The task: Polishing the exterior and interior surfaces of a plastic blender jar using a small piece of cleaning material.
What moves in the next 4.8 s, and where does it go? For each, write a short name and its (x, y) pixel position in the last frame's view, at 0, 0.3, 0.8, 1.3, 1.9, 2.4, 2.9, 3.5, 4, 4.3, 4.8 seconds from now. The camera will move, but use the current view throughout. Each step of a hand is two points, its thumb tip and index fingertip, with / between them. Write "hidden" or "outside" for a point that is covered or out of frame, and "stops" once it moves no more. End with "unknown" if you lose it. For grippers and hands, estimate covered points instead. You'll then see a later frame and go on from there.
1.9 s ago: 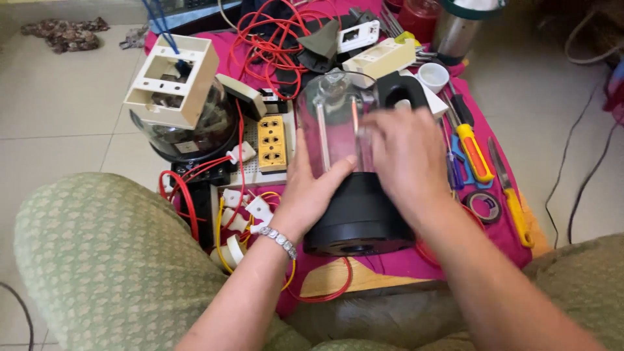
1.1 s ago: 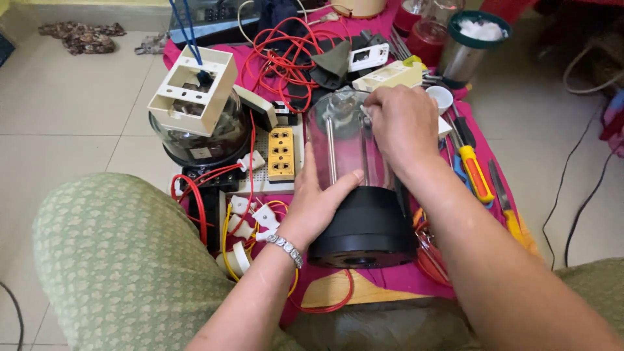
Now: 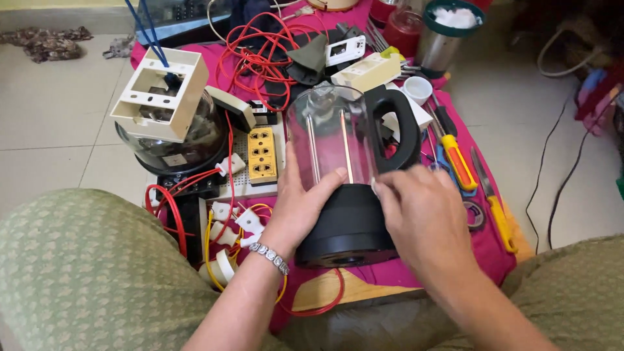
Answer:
small white cotton wad: (374, 183) (405, 171) (393, 176) (381, 180) (375, 173) (371, 141) hidden hidden hidden hidden hidden
left hand: (351, 166)/(290, 136) (343, 171)/(292, 137) (350, 170)/(291, 140) (347, 170)/(290, 142) (344, 169)/(289, 141) (342, 170)/(286, 144) (344, 171)/(288, 143) (339, 168)/(285, 141) (329, 167)/(287, 142) (327, 165)/(289, 151) (323, 171)/(288, 163)
right hand: (380, 189)/(380, 182) (415, 171)/(417, 172) (408, 120)/(413, 114) (386, 178)/(389, 170) (381, 173)/(373, 164) (376, 146)/(379, 143) (375, 93)/(375, 95) (415, 105)/(418, 108) (423, 83)/(408, 90) (406, 78)/(393, 85) (380, 75)/(371, 85)

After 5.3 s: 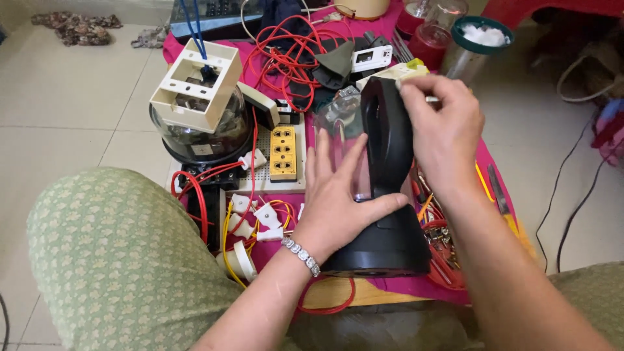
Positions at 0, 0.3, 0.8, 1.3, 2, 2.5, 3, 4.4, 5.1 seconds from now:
clear blender jar with black base and handle: (372, 183) (377, 179) (370, 180) (366, 182) (360, 180) (360, 178) (357, 177) (363, 183) (366, 193)
small white cotton wad: (399, 85) (385, 147) (381, 86) (378, 73) (358, 73) (353, 74) (373, 68) (376, 110) (366, 166)
left hand: (402, 204)/(362, 137) (400, 191)/(383, 149) (396, 189)/(374, 155) (386, 188)/(366, 155) (381, 189)/(359, 158) (383, 189)/(362, 157) (375, 187)/(354, 156) (380, 189)/(357, 156) (378, 212)/(370, 151)
right hand: (409, 90)/(408, 87) (398, 158)/(394, 147) (391, 89)/(397, 85) (392, 76)/(386, 75) (367, 71)/(362, 75) (361, 73)/(358, 73) (379, 59)/(377, 65) (387, 114)/(382, 107) (380, 178)/(378, 167)

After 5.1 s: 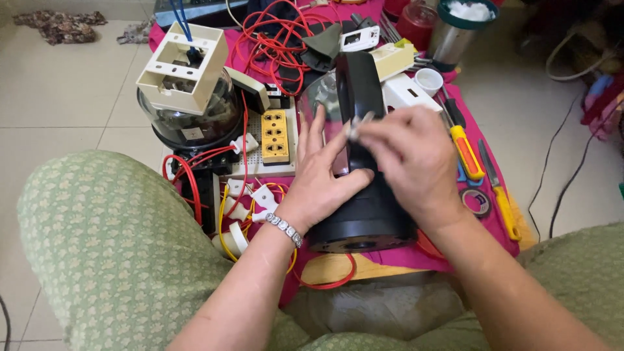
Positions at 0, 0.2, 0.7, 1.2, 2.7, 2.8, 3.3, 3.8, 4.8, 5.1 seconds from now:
clear blender jar with black base and handle: (355, 161) (360, 160) (360, 160) (357, 158) (351, 157) (351, 158) (353, 159) (357, 159) (347, 149) (353, 149)
small white cotton wad: (352, 129) (361, 153) (375, 133) (371, 161) (369, 188) (370, 185) (369, 165) (376, 161) (365, 166) (362, 114)
left hand: (367, 178)/(357, 120) (383, 189)/(365, 127) (377, 190)/(359, 128) (372, 193)/(353, 130) (371, 212)/(347, 126) (372, 204)/(317, 117) (367, 195)/(301, 147) (363, 193)/(301, 148) (343, 184)/(296, 143) (346, 185)/(299, 144)
right hand: (366, 141)/(363, 129) (373, 161)/(365, 152) (385, 142)/(384, 133) (383, 165)/(379, 160) (382, 192)/(376, 188) (383, 190)/(375, 186) (384, 168)/(378, 166) (388, 166)/(383, 162) (375, 171)/(372, 170) (366, 118)/(369, 116)

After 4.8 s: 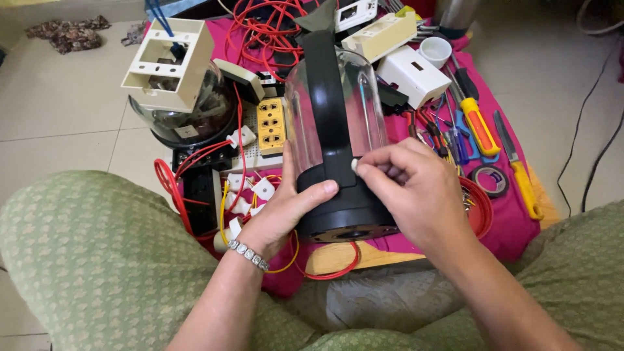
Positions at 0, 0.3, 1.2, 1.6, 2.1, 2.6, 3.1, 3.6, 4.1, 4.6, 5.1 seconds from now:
clear blender jar with black base and handle: (338, 146) (345, 146) (328, 142) (329, 144) (328, 144) (328, 144) (331, 146) (341, 151) (346, 160) stops
small white cotton wad: (356, 166) (352, 107) hidden hidden hidden hidden hidden (369, 129) (366, 154) (321, 125) hidden
left hand: (332, 187)/(287, 142) (336, 188)/(289, 143) (326, 179)/(281, 123) (329, 177)/(281, 128) (326, 177)/(284, 125) (326, 179)/(285, 124) (331, 179)/(283, 127) (368, 180)/(293, 128) (382, 187)/(315, 114) (320, 133)/(318, 126) (349, 98)/(352, 96)
right hand: (366, 171)/(364, 170) (357, 111)/(360, 108) (324, 118)/(316, 111) (323, 86)/(321, 83) (319, 84)/(316, 77) (320, 86)/(317, 81) (328, 106)/(325, 103) (374, 137)/(373, 139) (373, 161)/(373, 159) (378, 139)/(397, 124) (374, 151)/(390, 117)

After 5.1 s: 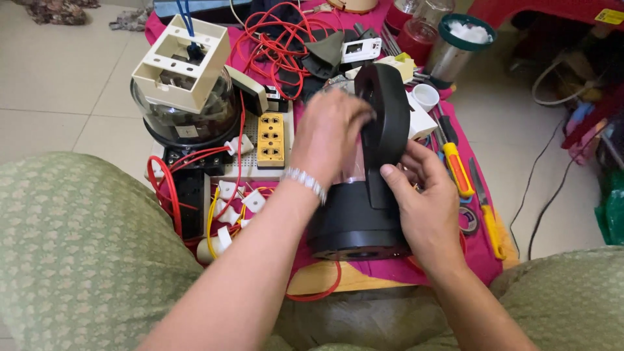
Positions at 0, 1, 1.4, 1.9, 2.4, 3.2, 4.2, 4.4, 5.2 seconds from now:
clear blender jar with black base and handle: (359, 171) (367, 163) (366, 163) (362, 160) (369, 158) stops
small white cotton wad: hidden hidden (384, 98) (375, 134) (376, 90) (375, 69) hidden hidden hidden
left hand: (368, 117)/(370, 115) (380, 132)/(383, 128) (378, 95)/(381, 94) (367, 140)/(372, 133) (372, 99)/(367, 99) (368, 68)/(367, 69) (379, 95)/(379, 90) (376, 112)/(377, 108) (415, 139)/(375, 120)
right hand: (385, 169)/(401, 140) (395, 162)/(409, 136) (396, 168)/(408, 141) (387, 160)/(402, 133) (402, 162)/(417, 137) (394, 162)/(406, 134) (391, 160)/(404, 135) (389, 161)/(399, 136) (406, 129)/(404, 124)

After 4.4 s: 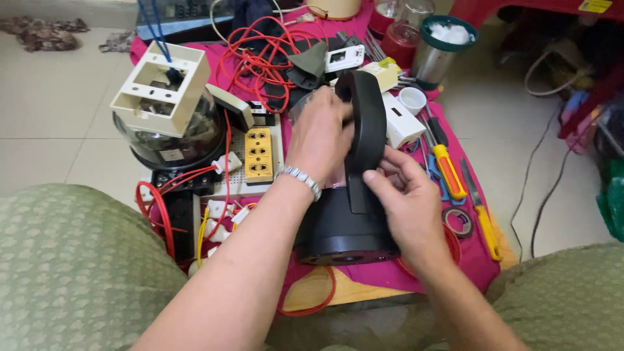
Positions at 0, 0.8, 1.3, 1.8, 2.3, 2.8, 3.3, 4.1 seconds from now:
clear blender jar with black base and handle: (343, 175) (348, 175) (336, 175) (322, 172) (312, 175) (314, 176) stops
small white cotton wad: hidden hidden (363, 136) (325, 141) (313, 112) (316, 140) (307, 172) (332, 183)
left hand: (351, 126)/(353, 121) (385, 155)/(348, 136) (350, 143)/(318, 125) (313, 141)/(303, 146) (301, 142)/(296, 146) (301, 142)/(296, 144) (297, 143)/(293, 144) (308, 143)/(299, 145)
right hand: (366, 175)/(375, 149) (382, 140)/(380, 135) (372, 145)/(371, 133) (332, 152)/(327, 138) (317, 119)/(318, 113) (324, 143)/(324, 136) (311, 175)/(314, 170) (337, 190)/(338, 184)

